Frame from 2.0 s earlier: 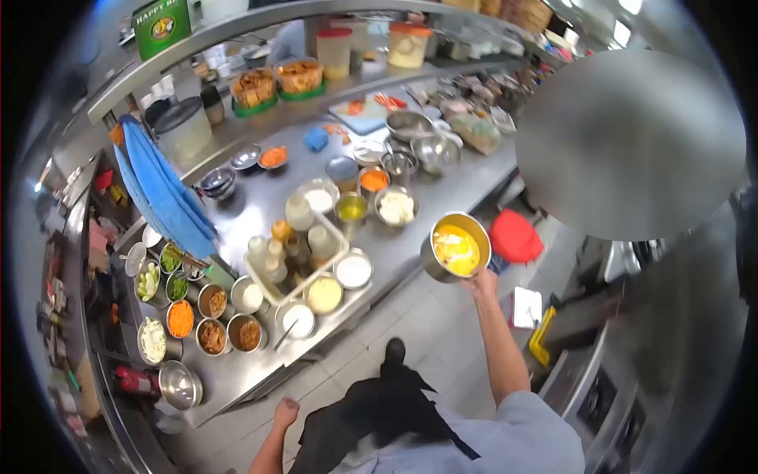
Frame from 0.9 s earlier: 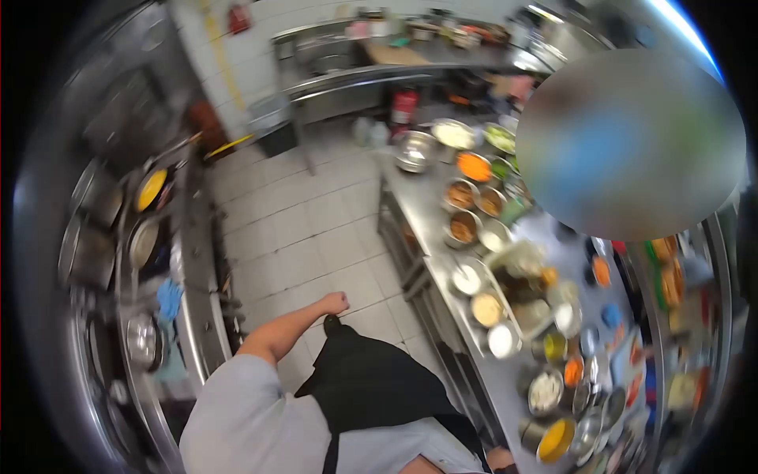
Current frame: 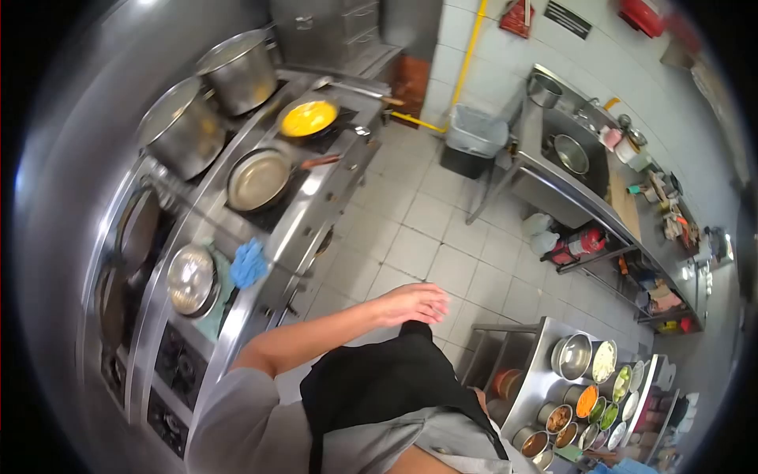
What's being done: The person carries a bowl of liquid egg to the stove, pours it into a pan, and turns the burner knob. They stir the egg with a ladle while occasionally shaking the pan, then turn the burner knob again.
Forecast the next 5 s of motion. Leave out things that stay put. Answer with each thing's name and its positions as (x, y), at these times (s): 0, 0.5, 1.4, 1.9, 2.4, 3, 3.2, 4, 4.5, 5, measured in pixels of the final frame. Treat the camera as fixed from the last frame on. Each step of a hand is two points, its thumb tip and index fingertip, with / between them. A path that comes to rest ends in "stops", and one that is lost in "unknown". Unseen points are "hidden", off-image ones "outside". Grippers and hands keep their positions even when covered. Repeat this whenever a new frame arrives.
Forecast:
left hand: (439, 297)/(445, 302) (607, 83)/(608, 105) (414, 74)/(410, 74) (363, 107)/(347, 116) (354, 136)/(349, 144) (349, 136)/(345, 142) (351, 135)/(346, 143) (354, 171)/(355, 181) stops
right hand: (465, 387)/(459, 387) (504, 256)/(503, 255) (444, 126)/(445, 127) (387, 113)/(391, 113) (429, 110)/(432, 118) (390, 107)/(393, 111) (401, 101)/(403, 112) (421, 102)/(423, 104) stops

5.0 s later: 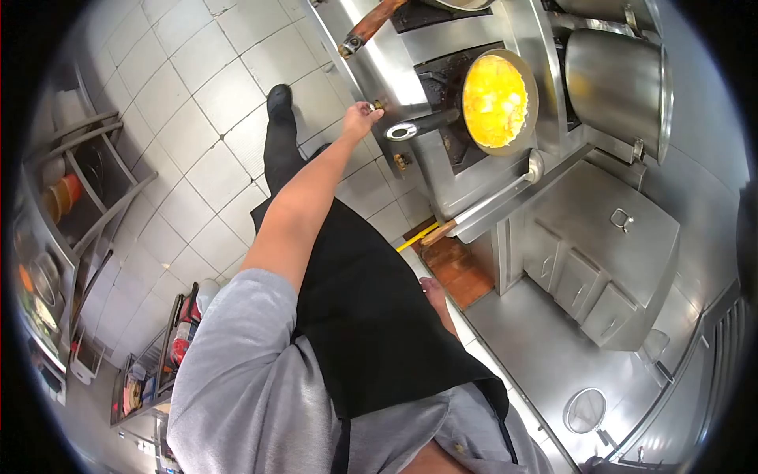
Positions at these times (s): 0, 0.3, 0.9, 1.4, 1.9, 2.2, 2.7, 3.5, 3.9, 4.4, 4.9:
black-handled frying pan with egg: (499, 102) (499, 102) (499, 102) (499, 102) (500, 104) (494, 102) (495, 102) (502, 105) (504, 107) (512, 111) (515, 113)
long steel ladle with wooden grip: (488, 203) (488, 203) (491, 199) (534, 196) (518, 153) (505, 154) (498, 158) (495, 162) (490, 167) (495, 186) (490, 174)
left hand: (385, 111)/(369, 105) (384, 112)/(369, 106) (365, 117)/(348, 112) (511, 313)/(512, 270) (429, 137)/(428, 99) (422, 138)/(410, 118) (420, 136)/(409, 125) (423, 138)/(416, 129) (424, 140)/(417, 132) (427, 147)/(413, 135) (426, 147)/(411, 139)
right hand: (423, 279)/(420, 277) (421, 280)/(417, 278) (450, 221)/(444, 223) (505, 236)/(499, 235) (493, 202)/(499, 202) (476, 215)/(485, 216) (466, 225)/(477, 222) (464, 192)/(462, 195) (449, 208)/(451, 209) (461, 204)/(460, 205) (444, 205)/(437, 200)

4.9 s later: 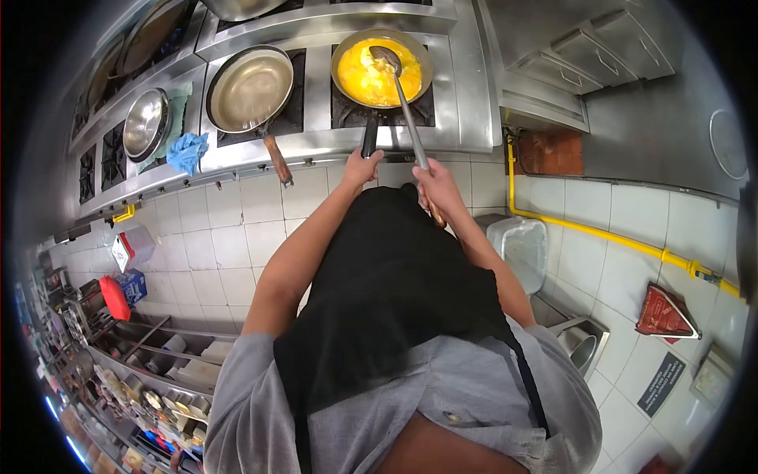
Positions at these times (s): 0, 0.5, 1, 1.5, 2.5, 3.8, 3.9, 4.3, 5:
long steel ladle with wooden grip: (410, 122) (455, 126) (459, 119) (465, 116) (412, 119) (427, 86) (427, 85) (425, 96) (467, 108)
left hand: (383, 152)/(375, 159) (380, 163)/(365, 158) (448, 217)/(444, 199) (542, 317)/(556, 299) (378, 157)/(356, 149) (378, 151)/(361, 151) stops
right hand: (416, 169)/(415, 169) (509, 175)/(505, 165) (506, 154)/(512, 157) (513, 152)/(513, 151) (449, 162)/(451, 164) (458, 135)/(458, 120) (448, 130)/(449, 117) (441, 144)/(443, 135) (509, 153)/(506, 144)

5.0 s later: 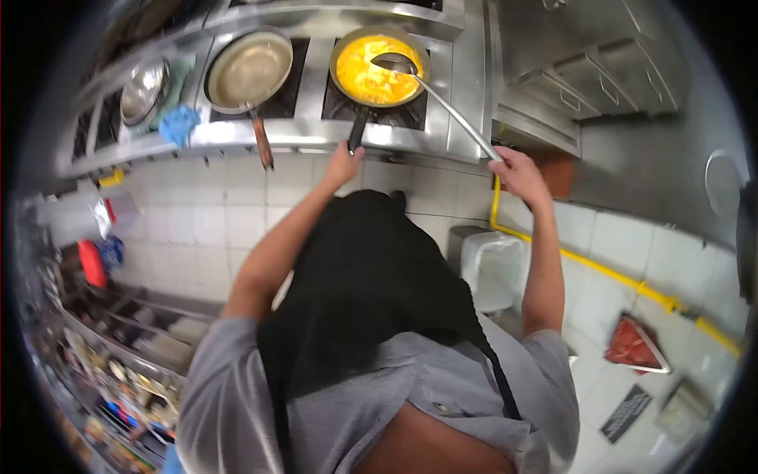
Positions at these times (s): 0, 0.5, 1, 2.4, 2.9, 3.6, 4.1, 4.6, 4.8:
long steel ladle with wooden grip: (456, 115) (458, 110) (452, 104) (420, 97) (398, 105) (412, 99) (425, 105) (429, 114) (423, 119)
right hand: (492, 165)/(490, 156) (515, 136)/(511, 124) (502, 133)/(497, 117) (427, 136)/(434, 124) (427, 151)/(431, 134) (418, 143)/(419, 142) (424, 148)/(425, 149) (427, 157)/(429, 159) (421, 161)/(423, 166)

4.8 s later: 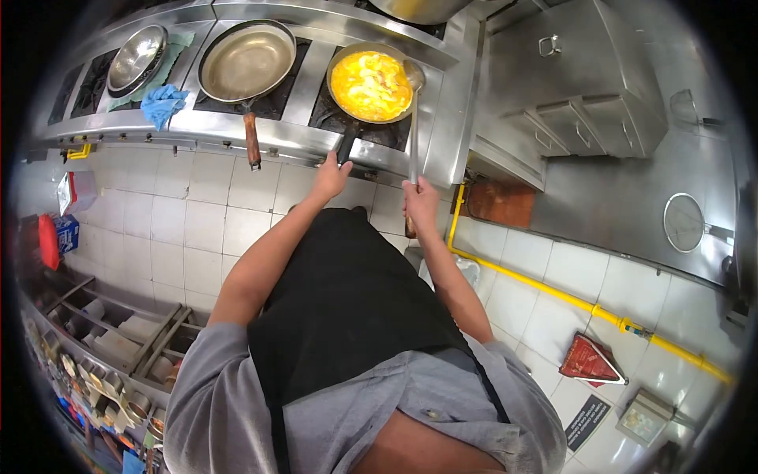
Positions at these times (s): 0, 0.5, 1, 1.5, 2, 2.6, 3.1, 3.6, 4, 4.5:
long steel ladle with wooden grip: (413, 142) (421, 131) (415, 122) (413, 106) (416, 118) (423, 113) (414, 109) (414, 112) (423, 123) (422, 155)
left hand: (350, 163)/(337, 158) (348, 164)/(333, 155) (345, 164)/(332, 150) (343, 169)/(331, 157) (336, 169)/(332, 154) (335, 169)/(329, 154) (338, 168)/(330, 153) (340, 169)/(331, 153) (341, 169)/(332, 149) (355, 159)/(344, 158)
right hand: (406, 182)/(406, 186) (454, 186)/(456, 170) (464, 158)/(460, 142) (453, 143)/(450, 127) (455, 150)/(450, 133) (460, 150)/(459, 135) (440, 145)/(439, 131) (432, 150)/(433, 137) (426, 157)/(424, 151) (450, 204)/(446, 193)

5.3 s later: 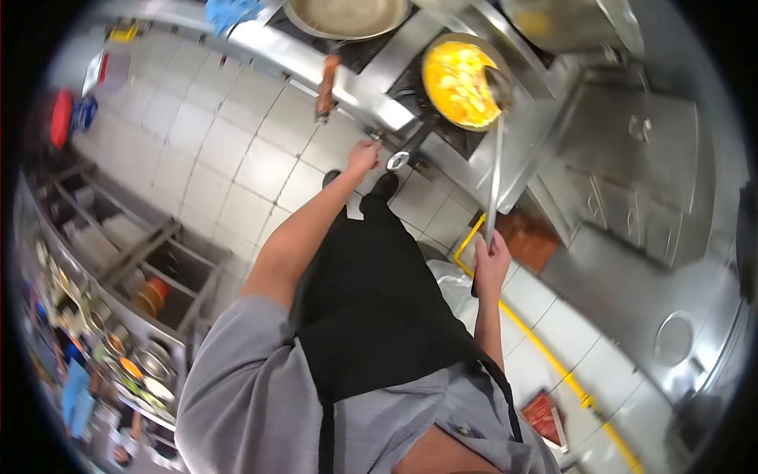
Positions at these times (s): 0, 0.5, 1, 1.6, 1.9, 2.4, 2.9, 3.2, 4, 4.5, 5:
long steel ladle with wooden grip: (495, 175) (492, 169) (495, 168) (495, 169) (493, 168) (497, 167) (495, 166) (492, 170) (487, 167) (496, 167) (518, 161)
left hand: (381, 140)/(378, 146) (386, 137)/(375, 133) (386, 138)/(377, 134) (386, 138)/(376, 134) (386, 137)/(375, 132) (385, 138)/(375, 133) (385, 138)/(373, 132) (385, 140)/(374, 135) (384, 139)/(374, 133) (384, 139)/(374, 131) (373, 143)/(356, 142)
right hand: (477, 240)/(482, 229) (479, 233)/(481, 225) (485, 228)/(488, 221) (486, 231)/(490, 223) (485, 230)/(489, 221) (485, 230)/(489, 222) (486, 229)/(490, 222) (486, 228)/(490, 223) (483, 226)/(487, 222) (490, 225)/(493, 218) (513, 221)/(511, 220)

